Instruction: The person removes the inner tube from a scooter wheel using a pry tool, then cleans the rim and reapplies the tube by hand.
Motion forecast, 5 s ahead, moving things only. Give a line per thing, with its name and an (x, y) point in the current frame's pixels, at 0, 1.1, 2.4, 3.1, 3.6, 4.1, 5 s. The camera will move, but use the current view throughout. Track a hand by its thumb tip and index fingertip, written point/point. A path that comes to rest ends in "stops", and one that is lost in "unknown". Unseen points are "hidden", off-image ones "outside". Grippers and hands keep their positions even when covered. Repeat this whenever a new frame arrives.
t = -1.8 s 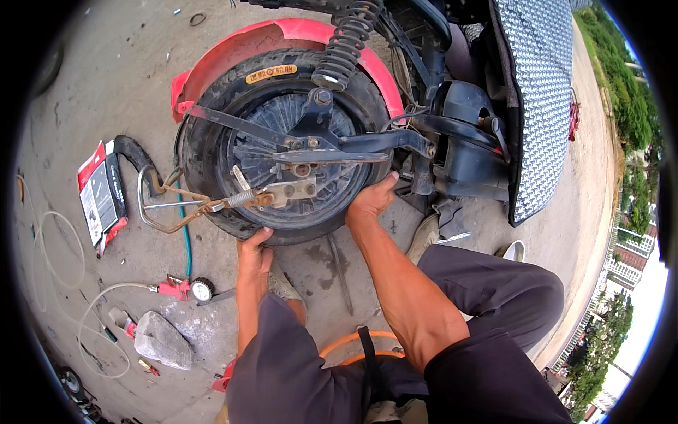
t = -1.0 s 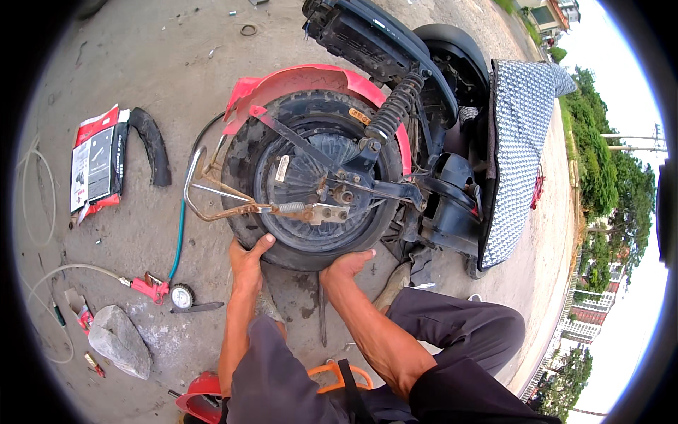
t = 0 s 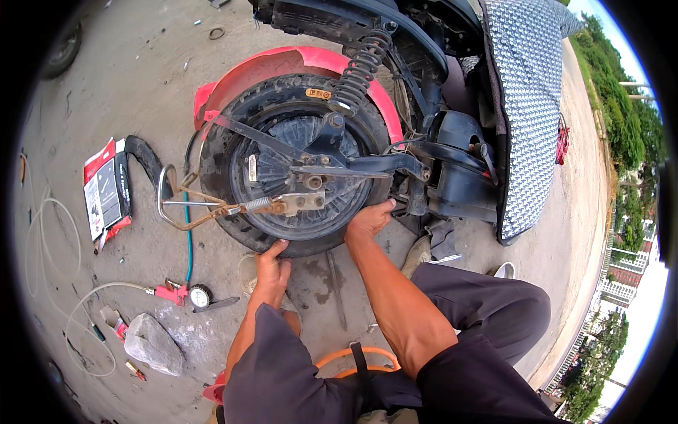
slim dark metal tire lever: (337, 291) (337, 291) (333, 294) (365, 298) (367, 277) (346, 289) (336, 297)
left hand: (284, 239)/(275, 223) (275, 231)/(265, 218) (255, 224)/(256, 213) (262, 230)/(266, 217) (269, 221)/(270, 209) (257, 217)/(259, 206) (248, 273)/(246, 263)
right hand: (396, 197)/(375, 205) (376, 202)/(376, 203) (337, 281)/(345, 274) (363, 281)/(365, 271) (399, 269)/(395, 267) (365, 282)/(363, 283) (445, 260)/(444, 257)

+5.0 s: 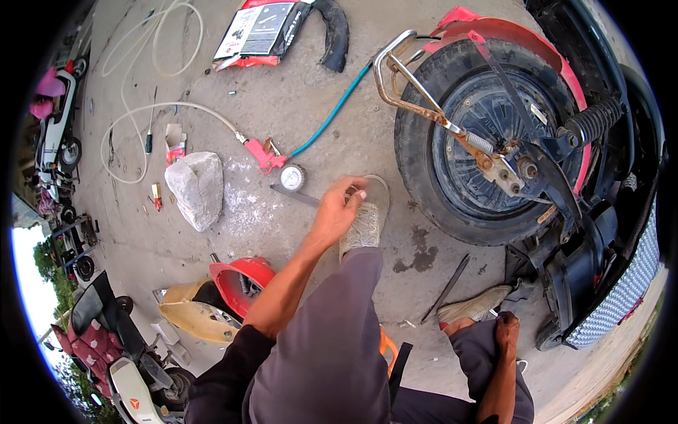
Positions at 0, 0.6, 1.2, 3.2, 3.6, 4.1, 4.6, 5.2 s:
flat wide metal tire lever: (298, 196) (404, 271) (502, 237) hidden hidden (475, 243) (473, 236) (478, 235)
left hand: (363, 194)/(366, 184) (386, 265)/(394, 260) (421, 185)/(412, 174) (431, 174)/(429, 156) (431, 173)/(430, 159) (433, 175)/(429, 157) (426, 136)/(420, 122) (435, 115)/(425, 118)
right hand: (500, 318)/(500, 315) (430, 258)/(414, 261) (501, 258)/(508, 247) (505, 231)/(508, 234) (488, 256)/(492, 255) (467, 274)/(483, 241) (461, 270)/(485, 234) (463, 266)/(486, 232)

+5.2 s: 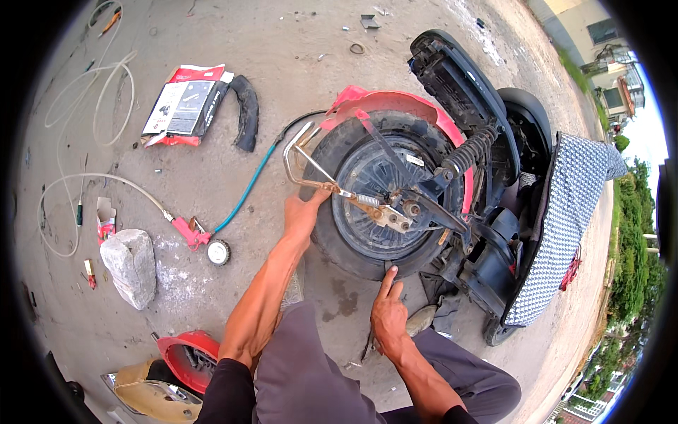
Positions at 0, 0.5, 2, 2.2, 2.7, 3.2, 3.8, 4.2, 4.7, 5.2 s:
flat wide metal tire lever: (388, 272) (388, 276) (405, 254) (398, 250) (393, 261) (388, 270) (387, 274) (387, 275) (385, 273) (362, 269)
left hand: (331, 185)/(324, 187) (355, 266)/(354, 250) (345, 244)/(342, 229) (342, 241)/(338, 226) (341, 239)/(338, 223) (345, 240)/(341, 225) (336, 227)/(326, 212) (334, 197)/(331, 194) (357, 261)/(353, 241) (341, 245)/(337, 230)
right hand: (384, 301)/(395, 268) (379, 313)/(398, 275) (422, 265)/(418, 258) (414, 259)/(416, 256) (397, 265)/(396, 268) (399, 292)/(400, 267) (384, 301)/(397, 267) (385, 302)/(397, 270) (383, 301)/(397, 266) (348, 302)/(375, 267)

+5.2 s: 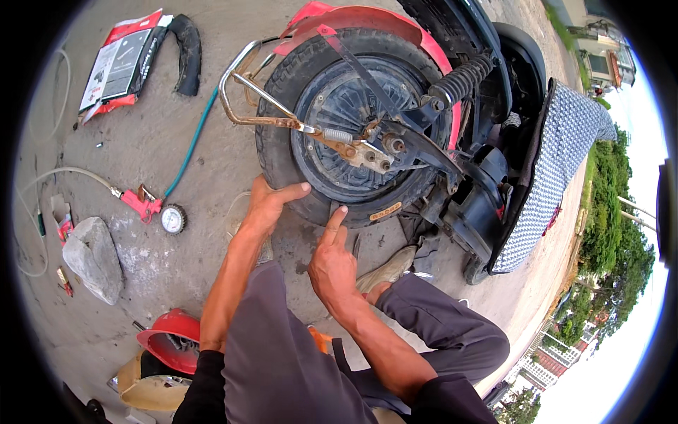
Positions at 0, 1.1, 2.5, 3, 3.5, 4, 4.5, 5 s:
flat wide metal tire lever: (334, 213) hidden (363, 211) (362, 212) (363, 215) (359, 215) (363, 216) (333, 215)
left hand: (308, 189)/(301, 170) (320, 195)/(311, 172) (320, 191)/(309, 171) (307, 119)/(288, 115) (302, 118)/(287, 118) (293, 106)/(277, 99) (326, 203)/(320, 183) (304, 191)/(296, 174)
right hand: (322, 252)/(348, 210) (390, 204)/(394, 208) (360, 241)/(374, 204) (358, 241)/(374, 206) (359, 244)/(375, 209) (360, 243)/(372, 208) (358, 244)/(377, 211) (321, 250)/(348, 211)

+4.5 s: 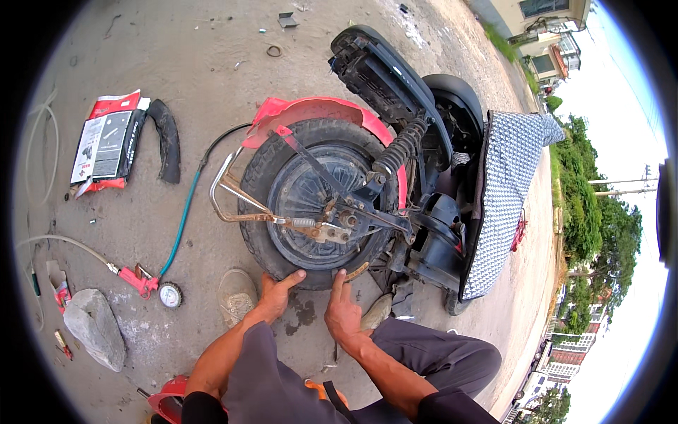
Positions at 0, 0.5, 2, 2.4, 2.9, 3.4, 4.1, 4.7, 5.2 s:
flat wide metal tire lever: (335, 278) (308, 281) (344, 258) hidden hidden hidden (340, 272) (336, 279) (380, 269)
left hand: (301, 272)/(293, 255) (280, 264)/(272, 250) (292, 269)/(282, 251) (294, 269)/(287, 251) (293, 270)/(284, 254) (294, 265)/(286, 246) (301, 270)/(288, 254) (261, 204)/(255, 207) (283, 261)/(268, 246)
right hand: (335, 302)/(346, 271) (303, 312)/(321, 276) (361, 268)/(360, 263) (354, 260)/(356, 263) (344, 274)/(345, 274) (343, 278)/(341, 267) (335, 294)/(352, 264) (334, 298)/(347, 269) (366, 270)/(381, 261)

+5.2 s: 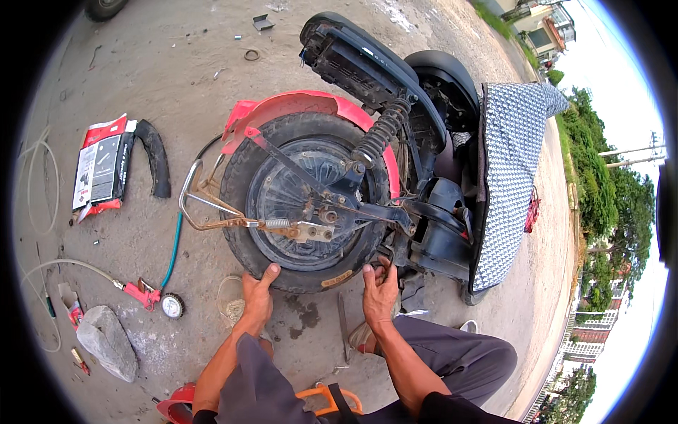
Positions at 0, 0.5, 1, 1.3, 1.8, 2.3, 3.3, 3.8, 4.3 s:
flat wide metal tire lever: (381, 265) hidden hidden hidden (363, 313) (355, 272) (328, 258) (318, 256) (318, 256)
left hand: (275, 265)/(262, 251) (259, 247)/(252, 238) (263, 260)/(257, 250) (251, 255)/(248, 243) (243, 234)/(248, 232) (251, 238)/(252, 232) (243, 240)/(246, 234) stops
right hand: (365, 268)/(382, 256) (363, 261)/(351, 251) (383, 241)/(360, 243) (373, 241)/(356, 239) (366, 295)/(358, 295) (346, 278)/(341, 271) (351, 252)/(347, 246) (341, 249)/(337, 244) (340, 251)/(335, 246)

